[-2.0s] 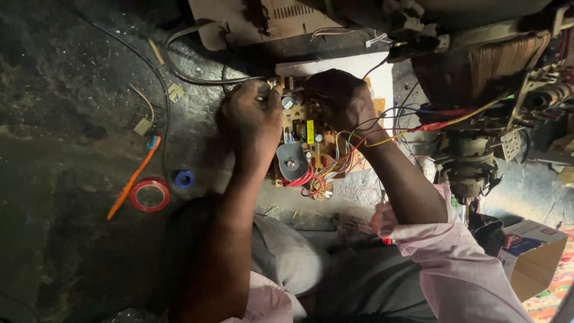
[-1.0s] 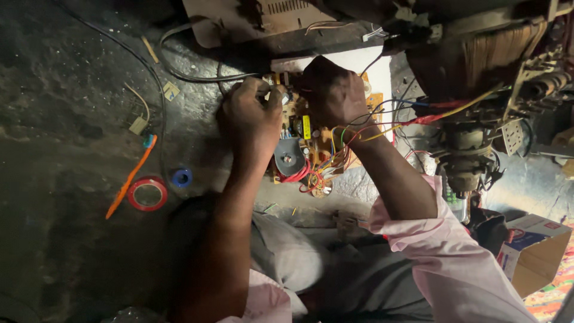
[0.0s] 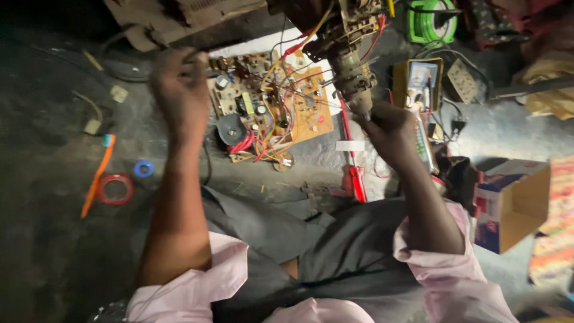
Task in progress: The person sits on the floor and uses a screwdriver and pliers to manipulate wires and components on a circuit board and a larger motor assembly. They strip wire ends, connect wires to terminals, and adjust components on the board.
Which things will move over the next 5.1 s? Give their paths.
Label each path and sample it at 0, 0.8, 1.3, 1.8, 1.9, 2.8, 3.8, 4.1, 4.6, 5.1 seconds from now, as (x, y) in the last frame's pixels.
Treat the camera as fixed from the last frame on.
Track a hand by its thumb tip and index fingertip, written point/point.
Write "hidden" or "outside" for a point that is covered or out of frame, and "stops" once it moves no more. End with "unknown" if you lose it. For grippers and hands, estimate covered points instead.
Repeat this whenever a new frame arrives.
small metal wire-cutting pliers: (310, 194) (310, 194) (310, 194) (309, 193) (308, 189) (329, 186) (347, 156) (345, 156) (344, 155) (339, 156)
thin red wire: (323, 101) (346, 117) (370, 164) (332, 128) (338, 121) (329, 124) (339, 136) stops
left hand: (204, 59)/(195, 60) (209, 21)/(205, 23) (365, 168)/(366, 155) (320, 137)/(322, 140) (322, 137)/(324, 139) (319, 130)/(318, 132) (325, 138)/(331, 137) stops
right hand: (357, 118)/(358, 111) (376, 130)/(377, 123) (375, 166)/(374, 158) (324, 192)/(325, 187) (314, 194)/(316, 190) (322, 190)/(331, 169) (332, 161)/(336, 152) (330, 161)/(335, 153) (329, 162)/(333, 154) (326, 163)/(328, 163)

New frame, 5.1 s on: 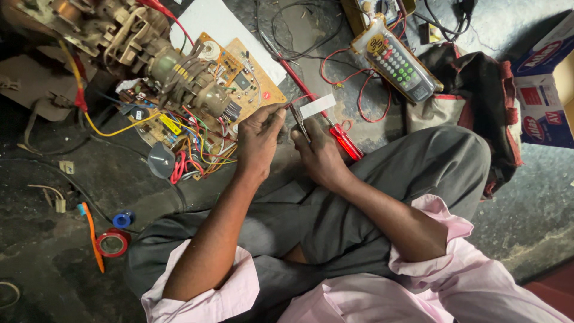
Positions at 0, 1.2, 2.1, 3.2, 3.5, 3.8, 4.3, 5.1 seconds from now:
small metal wire-cutting pliers: (300, 124) (296, 130) (293, 133) (300, 120) (296, 121) stops
thin red wire: (293, 101) (283, 108) (278, 107) (278, 107) (281, 103) stops
left hand: (283, 112)/(288, 107) (272, 113)/(273, 109) (274, 110)/(272, 111) (269, 109)/(273, 108) (273, 109)/(278, 109) (275, 110)/(282, 107) (277, 112)/(285, 109) (285, 113)/(284, 110)
right hand: (294, 134)/(300, 131) (291, 141)/(296, 127) (287, 144)/(294, 131) (300, 131)/(305, 111) (299, 132)/(301, 111) (299, 131)/(301, 111) (302, 132)/(303, 115) (302, 136)/(305, 126)

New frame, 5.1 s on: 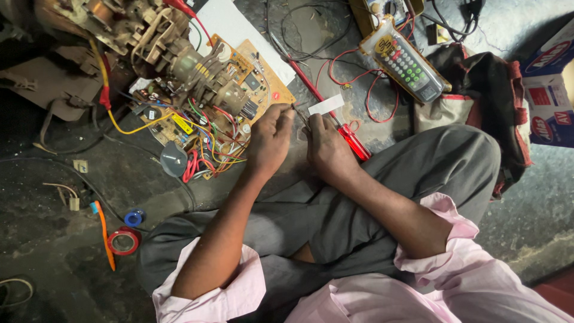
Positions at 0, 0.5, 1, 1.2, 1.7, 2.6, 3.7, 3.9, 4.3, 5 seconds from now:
small metal wire-cutting pliers: (303, 119) (299, 117) (323, 107) (320, 108) (336, 102) (301, 118) (299, 122) (299, 123) (295, 120) (305, 155)
thin red wire: (292, 107) (288, 110) (272, 102) (275, 97) (302, 120) (283, 107) (284, 111) (285, 112) (282, 112) (287, 98)
left hand: (294, 113)/(293, 110) (308, 124)/(286, 120) (272, 116)/(278, 98) (272, 117)/(271, 91) (284, 123)/(277, 91) (279, 112)/(278, 99) (285, 118)/(285, 111) (295, 122)/(285, 111) (302, 124)/(281, 117) (274, 100)/(270, 102)
right hand: (310, 136)/(314, 126) (305, 133)/(311, 125) (311, 123)/(312, 118) (308, 122)/(313, 112) (311, 113)/(322, 103) (305, 127)/(309, 113) (305, 131)/(311, 125) (305, 132)/(312, 125) (300, 133)/(308, 128) (310, 158)/(317, 141)

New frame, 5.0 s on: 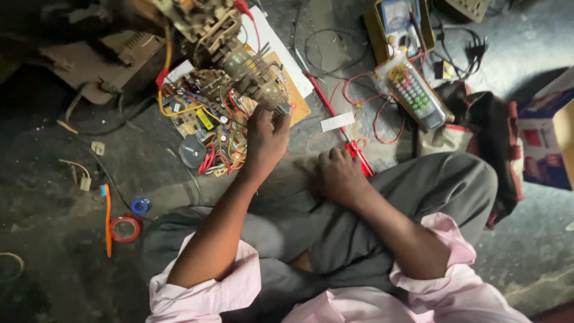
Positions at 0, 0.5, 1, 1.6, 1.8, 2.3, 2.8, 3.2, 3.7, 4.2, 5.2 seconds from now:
small metal wire-cutting pliers: (312, 167) (309, 189) stops
thin red wire: (304, 110) (310, 99) (262, 71) (192, 69) hidden hidden hidden hidden (275, 117) (272, 130) (276, 177)
left hand: (291, 110)/(286, 112) (311, 108)/(310, 95) (97, 72)/(113, 82) (176, 68)/(174, 61) (158, 68)/(154, 63) (137, 70)/(137, 62) (152, 66)/(154, 61) (154, 70)/(156, 64) (109, 74)/(109, 67) (93, 146)/(84, 133) (250, 175)/(250, 162)
right hand: (315, 171)/(324, 155) (306, 114)/(305, 109) (293, 73)/(286, 60) (204, 73)/(198, 67) (203, 48)/(194, 37) (202, 42)/(192, 35) (204, 52)/(195, 46) (243, 93)/(229, 64) (289, 129)/(283, 112) (296, 144)/(293, 133) (268, 177)/(267, 167)

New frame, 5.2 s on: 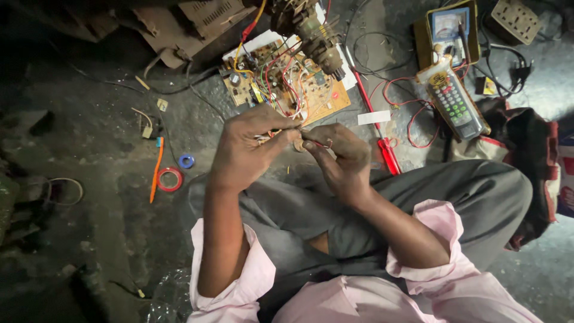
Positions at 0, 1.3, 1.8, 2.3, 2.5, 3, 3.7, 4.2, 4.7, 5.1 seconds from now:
thin red wire: (316, 144) (382, 80) (316, 60) (248, 39) (267, 46) (272, 48) (278, 62) (274, 56) (277, 53) (279, 51)
brown and white wire pair: hidden hidden (239, 15) (247, 16) (260, 15) (267, 20) (262, 18) (260, 16) stops
left hand: (294, 136)/(297, 123) (166, 26)/(167, 23) (222, 34)/(224, 35) (232, 31)/(231, 27) (258, 41)/(261, 35) (266, 52)/(268, 38) (264, 51)/(267, 41) (255, 53)/(264, 36) (259, 49)/(265, 32) (263, 54)/(265, 31)
right hand: (307, 145)/(308, 136) (375, 90)/(382, 86) (254, 38)/(249, 26) (253, 49)/(250, 39) (281, 64)/(277, 52) (280, 65)/(277, 47) (290, 64)/(287, 49) (291, 53)/(281, 54) (289, 52)/(287, 41) (296, 54)/(290, 45)

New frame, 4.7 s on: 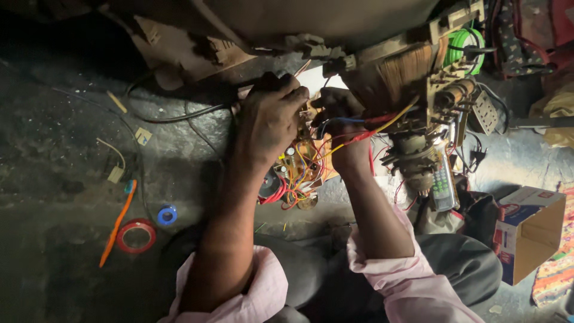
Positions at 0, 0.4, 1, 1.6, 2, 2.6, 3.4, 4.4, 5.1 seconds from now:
thin red wire: (309, 111) (311, 110) (310, 129) (307, 111) (312, 114) (307, 109) (310, 115) (306, 110) (307, 109)
right hand: (320, 112)/(320, 98) (323, 113)/(320, 103) (326, 108)/(321, 119) (311, 122)/(315, 107) (321, 118)/(322, 106) (320, 112)/(317, 112) (318, 118)/(320, 109) (315, 119)/(315, 108) (313, 124)/(313, 110)

